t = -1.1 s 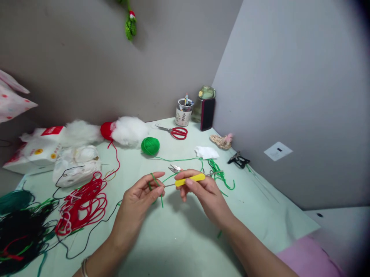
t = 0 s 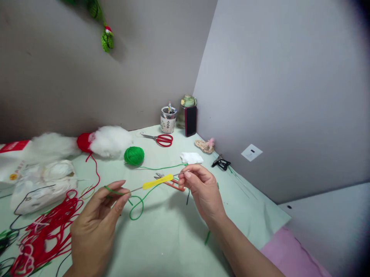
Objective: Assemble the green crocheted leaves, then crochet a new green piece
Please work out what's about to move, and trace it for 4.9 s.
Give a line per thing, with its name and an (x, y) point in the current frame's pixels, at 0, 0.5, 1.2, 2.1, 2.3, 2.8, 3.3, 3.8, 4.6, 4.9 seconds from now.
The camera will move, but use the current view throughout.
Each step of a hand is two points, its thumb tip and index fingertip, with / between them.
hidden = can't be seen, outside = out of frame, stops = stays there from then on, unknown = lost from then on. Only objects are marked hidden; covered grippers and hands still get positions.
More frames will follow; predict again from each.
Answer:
yellow-handled crochet hook: (158, 182) (159, 180) (158, 180) (155, 181) (153, 181) (156, 202) (158, 228) (159, 226) (178, 188) (173, 196)
green yarn crochet piece: (126, 197) (127, 195) (127, 195) (125, 194) (126, 193) (136, 198) (137, 199) (135, 203) (150, 196) (155, 197)
left hand: (131, 191)/(122, 183) (131, 188)/(120, 176) (131, 189)/(122, 175) (130, 186)/(122, 177) (131, 186)/(123, 178) (142, 195)/(134, 184) (144, 197)/(140, 187) (142, 196)/(138, 189) (161, 212)/(157, 182) (159, 210)/(157, 184)
right hand: (184, 171)/(184, 171) (185, 171)/(182, 170) (184, 170)/(182, 172) (186, 169)/(179, 177) (185, 169)/(178, 179) (154, 206)/(151, 207) (152, 213)/(150, 236) (156, 212)/(143, 201) (167, 193)/(165, 206) (155, 203)/(155, 207)

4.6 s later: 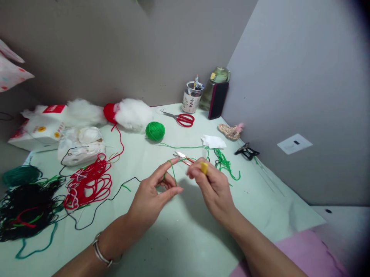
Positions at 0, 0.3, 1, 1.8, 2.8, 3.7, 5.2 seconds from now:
yellow-handled crochet hook: (204, 167) (196, 174) (193, 166) (194, 167) (198, 164) (212, 162) (214, 165)
green yarn crochet piece: (173, 170) (177, 172) (175, 175) (174, 179) (179, 178) stops
left hand: (182, 186)/(179, 158) (180, 184)/(179, 160) (175, 176)/(177, 168) (179, 179)/(178, 165) (181, 182)/(180, 168) (179, 179)/(177, 160) (178, 181)/(181, 165)
right hand: (191, 169)/(188, 181) (178, 177)/(177, 181) (180, 175)/(181, 176) (177, 175)/(180, 178) (180, 169)/(183, 171) (205, 153)/(193, 170) (199, 167)/(190, 176)

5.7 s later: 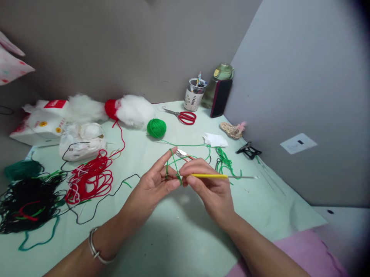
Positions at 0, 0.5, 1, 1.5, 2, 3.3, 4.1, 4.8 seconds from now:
yellow-handled crochet hook: (209, 176) (208, 164) (211, 173) (214, 181) (203, 205) (217, 165) (218, 172) (222, 162)
left hand: (182, 178)/(176, 147) (186, 181)/(171, 148) (181, 174)/(176, 152) (181, 172)/(179, 154) (184, 177)/(177, 154) (184, 177)/(183, 157) (184, 176)/(184, 160) (176, 171)/(181, 166)
right hand: (187, 176)/(181, 174) (194, 166)/(188, 167) (189, 175)/(182, 173) (191, 178)/(183, 173) (187, 182)/(174, 177) (197, 169)/(189, 169) (197, 173)/(188, 174) (208, 163)/(199, 166)

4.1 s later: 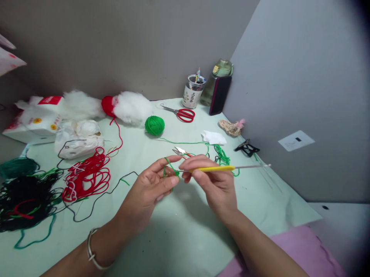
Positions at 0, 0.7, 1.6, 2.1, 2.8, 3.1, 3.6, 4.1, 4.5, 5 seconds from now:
yellow-handled crochet hook: (216, 168) (220, 159) (225, 166) (192, 204) (216, 170) (191, 206) (207, 182) (220, 160) (221, 165) (221, 165)
left hand: (182, 173)/(182, 157) (174, 168)/(179, 163) (179, 170)/(181, 157) (178, 169)/(181, 160) (176, 167)/(176, 157) (179, 172)/(180, 159) (179, 171)/(181, 160) (173, 166)/(176, 160) (177, 168)/(180, 167) (177, 169)/(180, 169)
right hand: (195, 170)/(186, 171) (207, 160)/(197, 163) (204, 169)/(193, 168) (184, 183)/(168, 177) (197, 171)/(186, 170) (183, 181)/(169, 180) (186, 176)/(175, 173) (207, 161)/(197, 162) (202, 165)/(193, 165) (203, 165)/(194, 165)

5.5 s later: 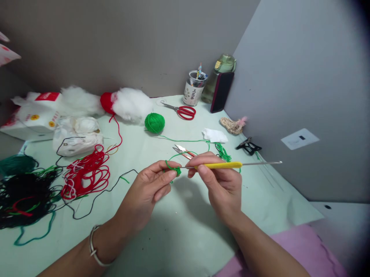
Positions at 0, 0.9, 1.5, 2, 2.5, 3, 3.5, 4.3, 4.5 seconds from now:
yellow-handled crochet hook: (220, 165) (219, 164) (228, 173) (190, 208) (214, 170) (187, 205) (213, 172) (217, 159) (200, 208)
left hand: (178, 168)/(181, 167) (179, 169)/(180, 154) (179, 169)/(181, 157) (179, 170)/(179, 157) (182, 173)/(182, 159) (180, 170)/(179, 153) (181, 171)/(181, 158) (179, 169)/(182, 160) (180, 169)/(180, 155)
right hand: (200, 165)/(190, 166) (198, 166)/(188, 169) (200, 173)/(188, 170) (181, 184)/(165, 180) (192, 169)/(183, 169) (180, 183)/(167, 183) (189, 173)/(178, 170) (200, 164)/(188, 165) (185, 183)/(169, 184)

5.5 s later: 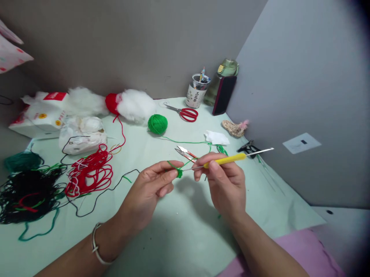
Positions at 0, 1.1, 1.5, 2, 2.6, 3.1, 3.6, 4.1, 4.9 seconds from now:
yellow-handled crochet hook: (225, 160) (219, 174) (224, 161) (223, 171) (217, 169) (194, 210) (218, 171) (220, 180) (215, 163)
left hand: (181, 169)/(184, 164) (185, 172)/(185, 160) (180, 169)/(183, 163) (182, 168)/(182, 158) (187, 174)/(187, 160) (184, 174)/(185, 157) (185, 172)/(187, 163) (183, 169)/(186, 161) (182, 170)/(179, 156)
right hand: (209, 163)/(199, 166) (192, 174)/(183, 170) (207, 163)/(197, 163) (201, 173)/(190, 170) (196, 171)/(186, 169) (185, 184)/(172, 183) (195, 170)/(185, 168) (197, 175)/(188, 170) (195, 166)/(186, 166)

